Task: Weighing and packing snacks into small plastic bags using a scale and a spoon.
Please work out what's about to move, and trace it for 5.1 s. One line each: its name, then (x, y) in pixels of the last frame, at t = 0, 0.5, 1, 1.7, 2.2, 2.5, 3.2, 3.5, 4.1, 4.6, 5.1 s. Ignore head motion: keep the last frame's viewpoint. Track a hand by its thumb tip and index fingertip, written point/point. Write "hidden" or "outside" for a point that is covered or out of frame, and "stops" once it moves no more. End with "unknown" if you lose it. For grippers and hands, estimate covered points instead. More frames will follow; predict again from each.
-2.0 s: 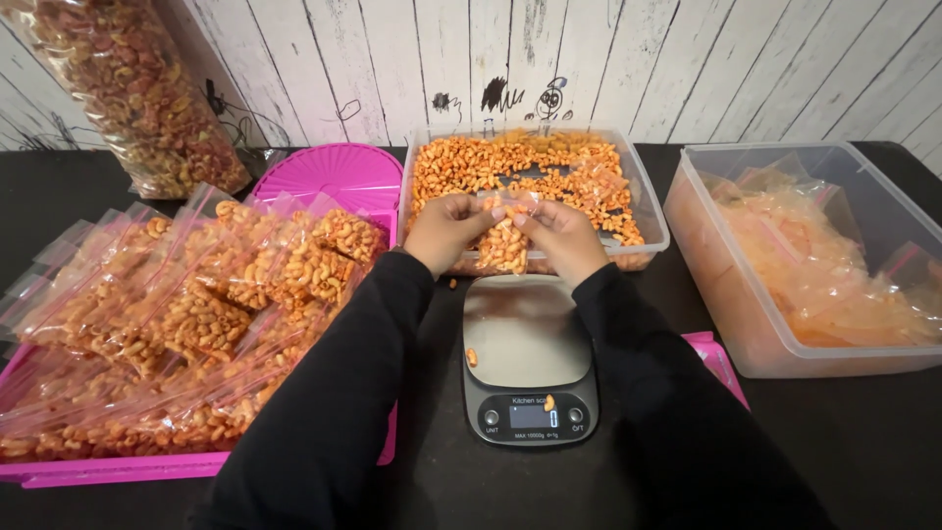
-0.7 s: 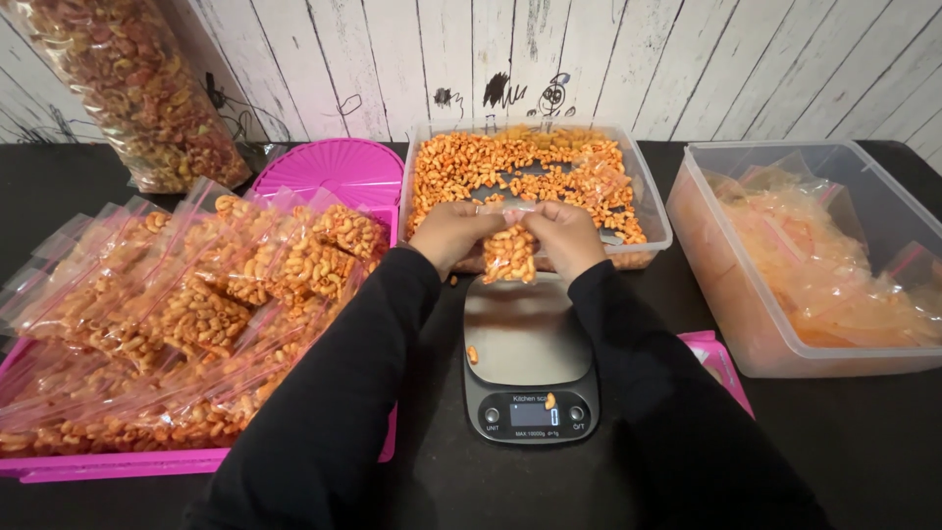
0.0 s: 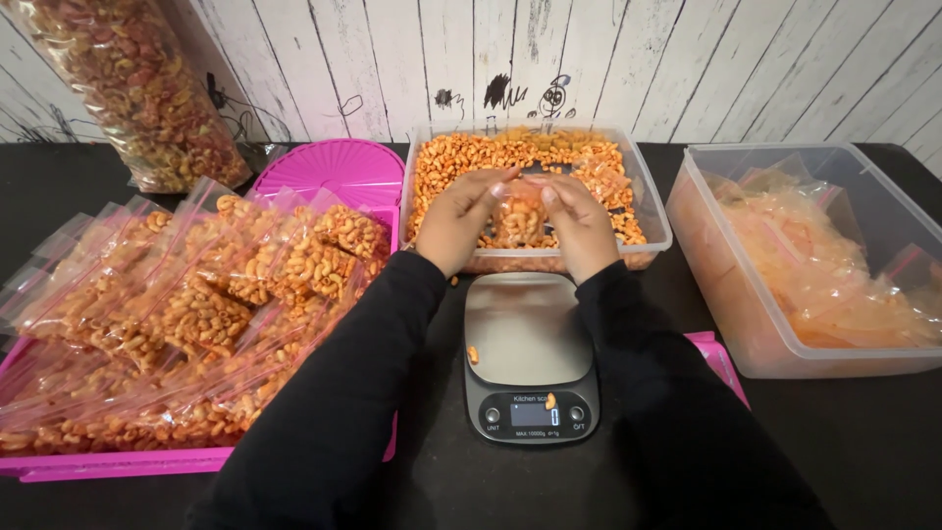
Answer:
small filled snack bag: (518, 215) (516, 234) (517, 233) (518, 287) (520, 315) (523, 318) (522, 321) (522, 319) (526, 313) (430, 281) (274, 306)
left hand: (507, 185)/(516, 187) (526, 214)/(521, 197) (515, 204)/(515, 199) (494, 257)/(483, 255) (492, 286)/(485, 284) (487, 298)/(475, 289) (487, 283)/(480, 272) (500, 284)/(495, 277) (507, 270)/(503, 267) (415, 250)/(414, 242) (254, 281)/(251, 268)
right hand: (544, 189)/(532, 180) (524, 204)/(531, 191) (534, 211)/(537, 196) (542, 267)/(545, 247) (547, 292)/(545, 276) (567, 287)/(557, 265) (597, 276)/(586, 256) (587, 275)/(581, 257) (544, 283)/(542, 279) (446, 259)/(444, 245) (275, 273)/(269, 259)

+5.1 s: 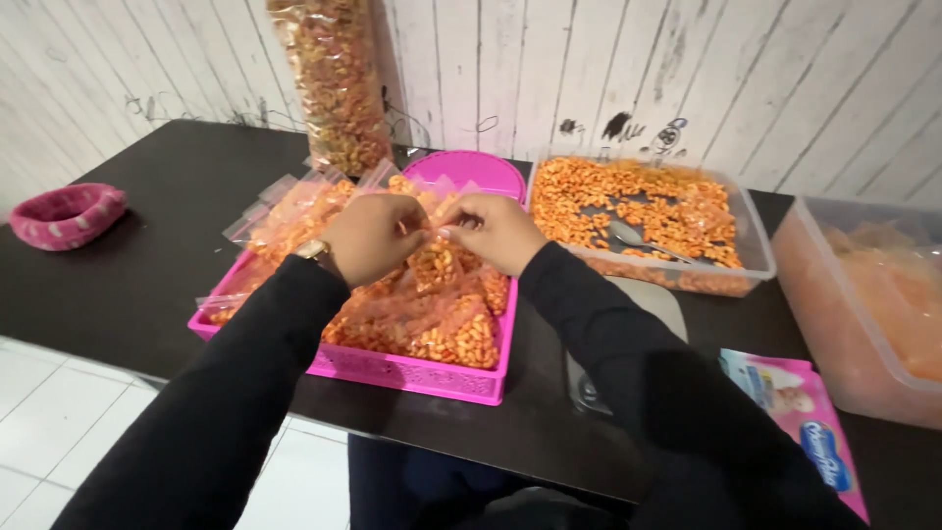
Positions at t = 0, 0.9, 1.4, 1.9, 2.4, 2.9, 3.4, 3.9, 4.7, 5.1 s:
small clear zip bag: hidden hidden hidden hidden (888, 267) (883, 256) (889, 274) (896, 274) (876, 263) (850, 225)
left hand: (426, 235)/(423, 225) (411, 202)/(400, 204) (615, 216)/(600, 217) (807, 266)/(784, 264) (870, 281)/(866, 262) (861, 250)/(859, 238) (878, 258)/(867, 254) (875, 267)/(873, 259) (869, 257)/(880, 227) (831, 227)/(824, 222)
right hand: (441, 232)/(439, 221) (453, 257)/(447, 232) (758, 216)/(754, 201) (871, 291)/(877, 272) (881, 273)/(876, 255) (898, 269)/(904, 252) (924, 260)/(926, 264) (934, 259)/(935, 265) (908, 294)/(899, 291) outside

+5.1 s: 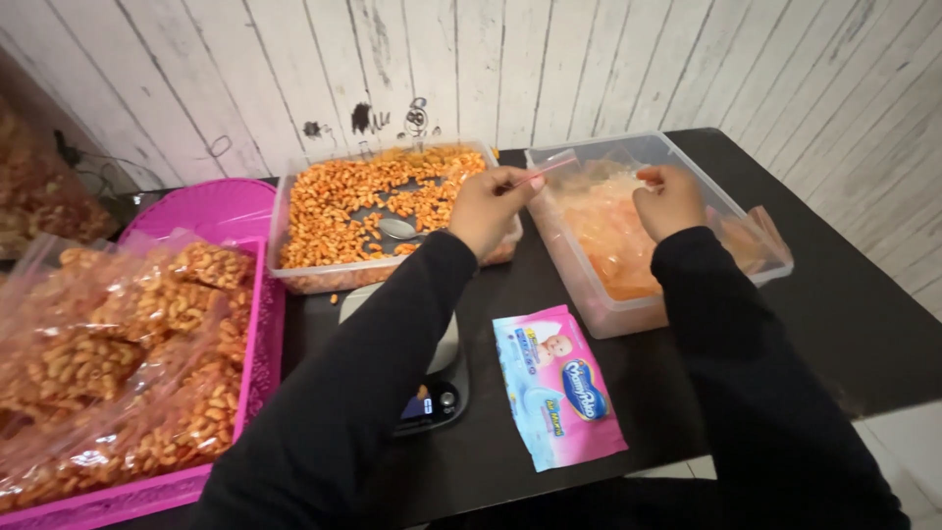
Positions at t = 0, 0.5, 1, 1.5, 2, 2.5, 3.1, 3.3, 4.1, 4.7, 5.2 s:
small clear zip bag: (553, 178) (445, 189) (374, 211) (377, 216) (390, 242) (383, 237) (339, 223) (333, 220) (330, 222) (315, 215) (324, 219)
metal spoon: (412, 233) (412, 233) hidden hidden hidden hidden (412, 232) (418, 229) (402, 243) (395, 224) (383, 192)
left hand: (539, 185)/(537, 180) (430, 209)/(408, 203) (383, 237)/(349, 183) (340, 226)/(337, 192) (389, 270)/(392, 207) (379, 262)/(374, 211) (354, 244)/(324, 188) (355, 243)/(318, 186) (358, 244)/(320, 190) (339, 225)/(299, 187) (350, 229)/(309, 201)
right hand: (644, 194)/(642, 178) (467, 193)/(453, 175) (398, 219)/(389, 202) (410, 235)/(403, 197) (392, 245)/(386, 220) (397, 235)/(394, 221) (430, 230)/(455, 248) (438, 240)/(456, 246) (423, 208)/(420, 214) (434, 204)/(432, 207) (426, 181)/(425, 182)

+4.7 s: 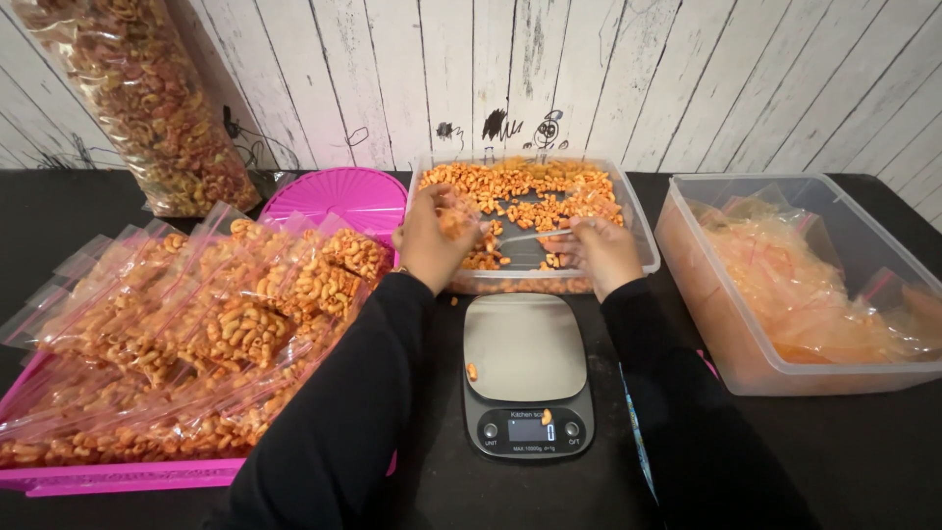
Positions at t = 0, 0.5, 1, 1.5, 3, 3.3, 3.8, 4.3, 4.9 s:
small clear zip bag: (459, 219) (469, 225) (465, 226) (432, 200) (466, 227) (470, 232) (492, 236) (485, 231) (454, 213)
metal spoon: (525, 237) (531, 206) (502, 214) (530, 230) (529, 200) (513, 212) (525, 225) (519, 220) (539, 229)
left hand: (481, 232)/(448, 190) (494, 239)/(455, 205) (493, 234)/(453, 203) (456, 191)/(410, 168) (495, 238)/(449, 204) (498, 238)/(455, 210) (509, 250)/(496, 208) (484, 242)/(480, 190) (475, 234)/(442, 184)
right hand: (574, 224)/(569, 226) (584, 202)/(580, 202) (539, 223)/(538, 216) (561, 226)/(559, 222) (592, 198)/(585, 200) (546, 216)/(549, 209) (549, 211)/(542, 208) (545, 222)/(535, 217) (576, 208)/(571, 207)

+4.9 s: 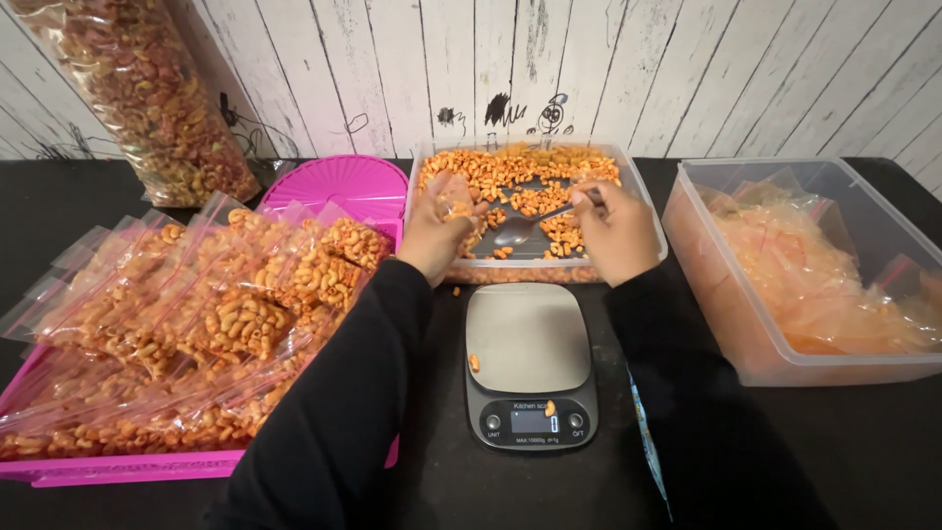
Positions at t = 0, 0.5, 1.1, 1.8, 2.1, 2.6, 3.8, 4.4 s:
small clear zip bag: (453, 202) (451, 200) (427, 195) (428, 186) (434, 188) (436, 191) (445, 195) (461, 208)
metal spoon: (540, 218) (574, 209) (548, 236) (548, 200) (505, 216) (526, 218) (500, 232) (532, 180)
left hand: (475, 223)/(441, 172) (456, 222)/(441, 167) (448, 204)/(425, 169) (455, 192)/(419, 168) (460, 192)/(438, 178) (464, 188)/(428, 170) (471, 195)/(431, 183) (489, 212)/(451, 188)
right hand: (579, 196)/(574, 195) (611, 183)/(607, 186) (587, 192)/(585, 200) (569, 224)/(566, 219) (520, 225)/(514, 218) (556, 211)/(554, 202) (546, 215)/(538, 216) (592, 169)/(576, 174)

